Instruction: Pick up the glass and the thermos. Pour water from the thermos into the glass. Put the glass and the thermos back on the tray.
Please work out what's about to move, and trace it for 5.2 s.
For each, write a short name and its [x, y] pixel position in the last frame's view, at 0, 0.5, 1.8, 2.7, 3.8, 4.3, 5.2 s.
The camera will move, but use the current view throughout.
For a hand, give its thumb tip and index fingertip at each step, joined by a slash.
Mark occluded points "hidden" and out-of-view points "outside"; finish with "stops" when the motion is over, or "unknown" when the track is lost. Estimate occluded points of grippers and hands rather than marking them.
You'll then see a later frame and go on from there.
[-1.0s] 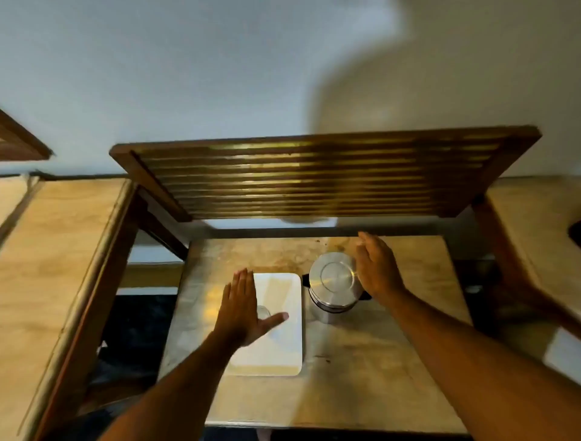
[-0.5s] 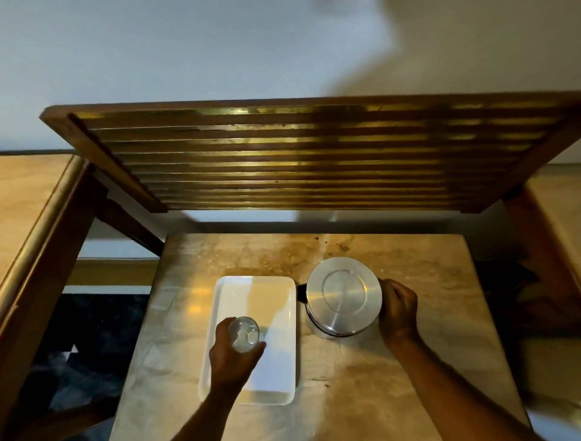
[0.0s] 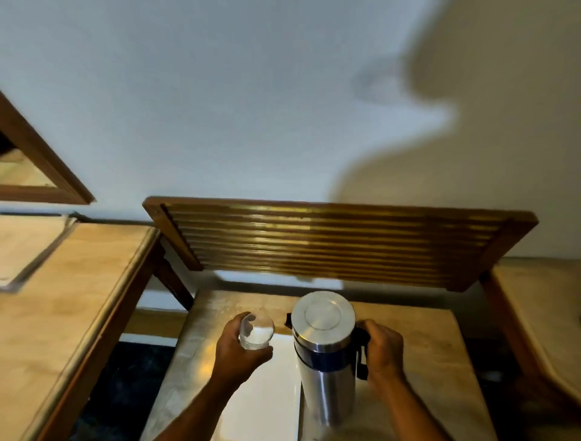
clear drinking glass: [257, 333] [232, 197] [238, 35] [191, 5] outside [252, 163] [273, 367]
steel thermos with dark blue handle: [325, 356] [379, 183] hidden hidden hidden [369, 179] [348, 358]
left hand: [270, 357]/[254, 321] [275, 224]/[250, 169] [309, 59]/outside [277, 56]/outside [249, 35]/outside [285, 197]/[267, 135] [288, 386]/[271, 356]
right hand: [358, 328]/[353, 336] [410, 57]/[402, 91] unknown

